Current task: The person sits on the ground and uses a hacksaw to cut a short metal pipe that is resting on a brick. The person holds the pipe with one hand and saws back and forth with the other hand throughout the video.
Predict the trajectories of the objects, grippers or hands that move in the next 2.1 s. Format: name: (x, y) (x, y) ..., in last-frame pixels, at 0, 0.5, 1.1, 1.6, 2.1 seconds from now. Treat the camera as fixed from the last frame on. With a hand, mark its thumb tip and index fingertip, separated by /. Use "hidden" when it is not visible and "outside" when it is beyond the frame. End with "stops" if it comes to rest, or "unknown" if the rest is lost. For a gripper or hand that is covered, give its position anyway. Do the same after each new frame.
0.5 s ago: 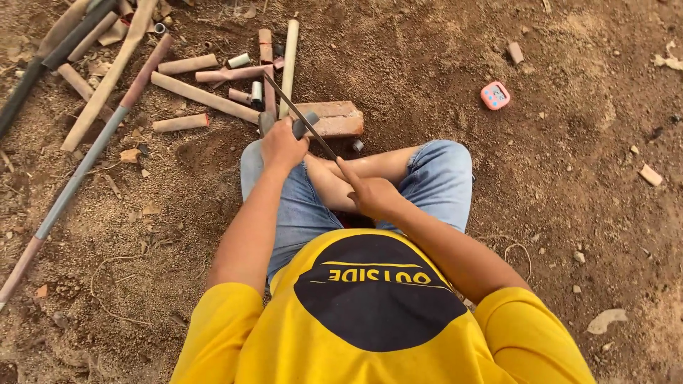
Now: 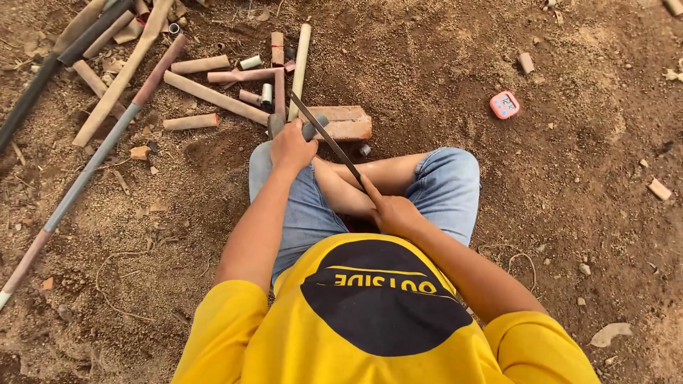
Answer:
dark hacksaw blade: (327, 138) (321, 133) (320, 130) (306, 111) (305, 108)
right hand: (373, 212)/(366, 176) (366, 211)/(361, 173) (361, 212)/(357, 173) (351, 199)/(344, 158) (351, 194)/(342, 154)

